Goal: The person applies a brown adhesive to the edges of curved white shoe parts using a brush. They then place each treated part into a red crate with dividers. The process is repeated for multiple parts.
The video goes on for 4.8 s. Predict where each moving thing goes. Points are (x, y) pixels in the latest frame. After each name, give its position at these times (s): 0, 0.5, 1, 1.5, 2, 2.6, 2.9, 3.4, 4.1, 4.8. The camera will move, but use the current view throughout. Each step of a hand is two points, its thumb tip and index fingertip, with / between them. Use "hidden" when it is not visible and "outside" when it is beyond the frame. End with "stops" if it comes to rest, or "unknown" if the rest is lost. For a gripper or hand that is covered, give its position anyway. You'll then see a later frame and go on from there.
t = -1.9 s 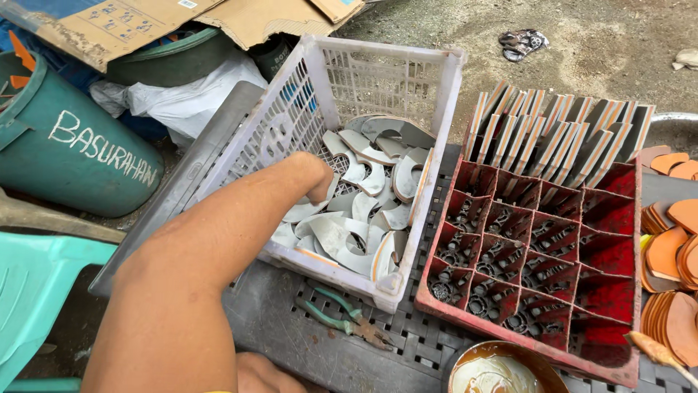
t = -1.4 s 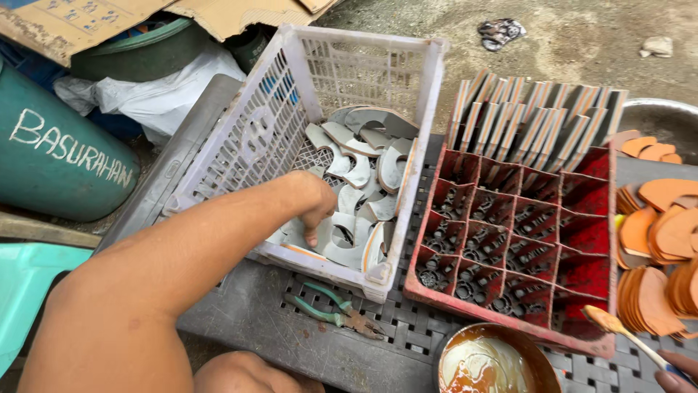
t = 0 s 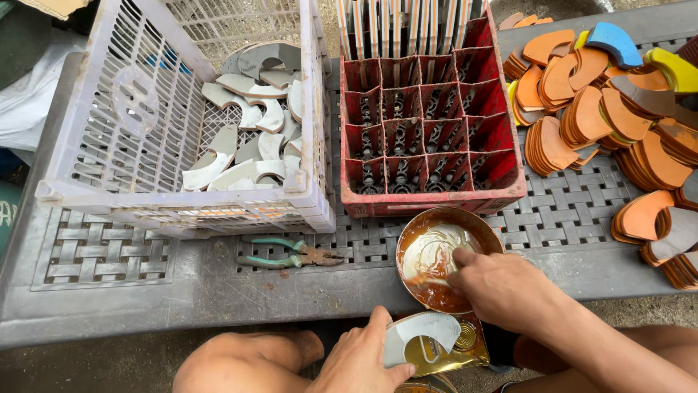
glue-coated toothbrush: (443, 283) (473, 297) (447, 308) (443, 266) (436, 205) (407, 243) (458, 180) (429, 212) (470, 179) (423, 249)
curved white shoe part: (420, 326) (419, 324) (416, 322) (368, 265) (387, 214) (380, 213) (380, 216) (367, 215) (360, 215) (397, 222)
left hand: (409, 370)/(386, 331) (407, 367)/(385, 326) (407, 367)/(382, 326) (358, 313)/(346, 290) (402, 258)/(392, 234) (394, 263)/(384, 236) (395, 266)/(385, 241) (388, 264)/(378, 241) (381, 264)/(372, 240) (397, 270)/(398, 239)
right hand: (473, 285)/(463, 283) (490, 297)/(475, 290) (482, 342)/(461, 307) (690, 227)/(651, 250) (453, 236)/(444, 203) (444, 259)/(422, 225) (465, 220)/(463, 185) (447, 240)/(443, 198) (477, 218)/(477, 180) (486, 271)/(442, 232)

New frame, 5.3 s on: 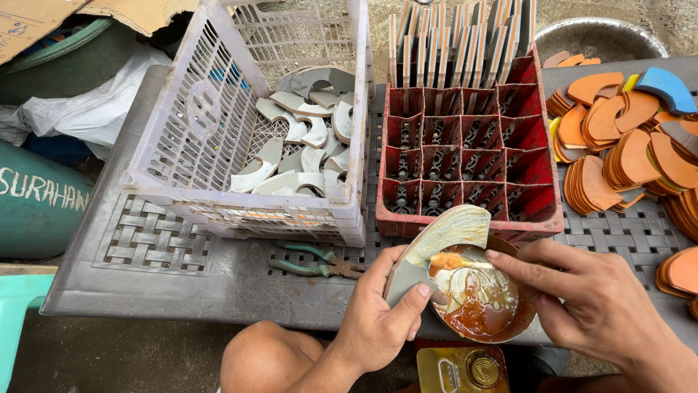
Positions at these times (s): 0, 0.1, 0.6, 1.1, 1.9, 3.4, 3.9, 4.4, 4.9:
glue-coated toothbrush: (480, 264) (469, 265) (461, 267) (460, 232) (472, 281) (515, 245) (477, 293) (476, 276) (469, 284)
curved white shoe part: (428, 242) (429, 246) (426, 241) (403, 234) (437, 263) (456, 287) (437, 264) stops
left hand: (427, 284)/(428, 256) (430, 287)/(431, 259) (425, 283)/(425, 255) (416, 278)/(408, 249) (394, 297)/(407, 262) (394, 302)/(419, 284) (391, 298)/(395, 259) (385, 291)/(395, 259) (386, 293)/(394, 256)
right hand: (534, 298)/(481, 255) (533, 298)/(480, 255) (527, 297)/(482, 255) (482, 272)/(470, 235) (531, 306)/(489, 265) (574, 277)/(537, 243) (534, 319)/(490, 280) (538, 317)/(488, 276) (533, 323)/(486, 283)

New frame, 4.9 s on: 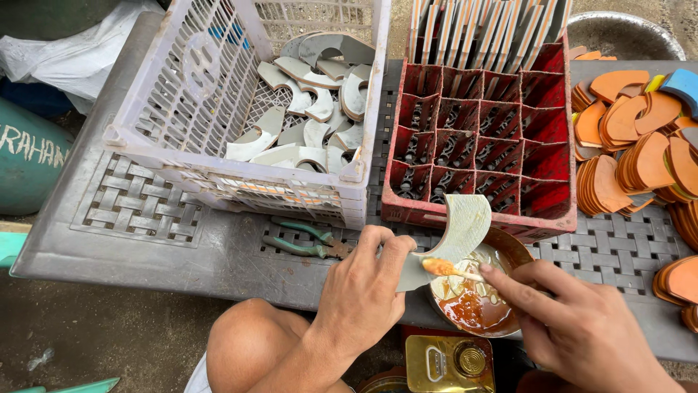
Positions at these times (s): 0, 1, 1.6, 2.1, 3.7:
glue-coated toothbrush: (474, 277) (644, 195) outside (689, 238) (601, 250)
curved white shoe part: (449, 249) (440, 255) (643, 46) outside (618, 7)
left hand: (390, 279)/(405, 242) (398, 293)/(396, 245) (561, 72)/(555, 24) outside outside
right hand: (536, 322)/(494, 278) (667, 235)/(668, 196) outside outside (622, 269)/(613, 243)

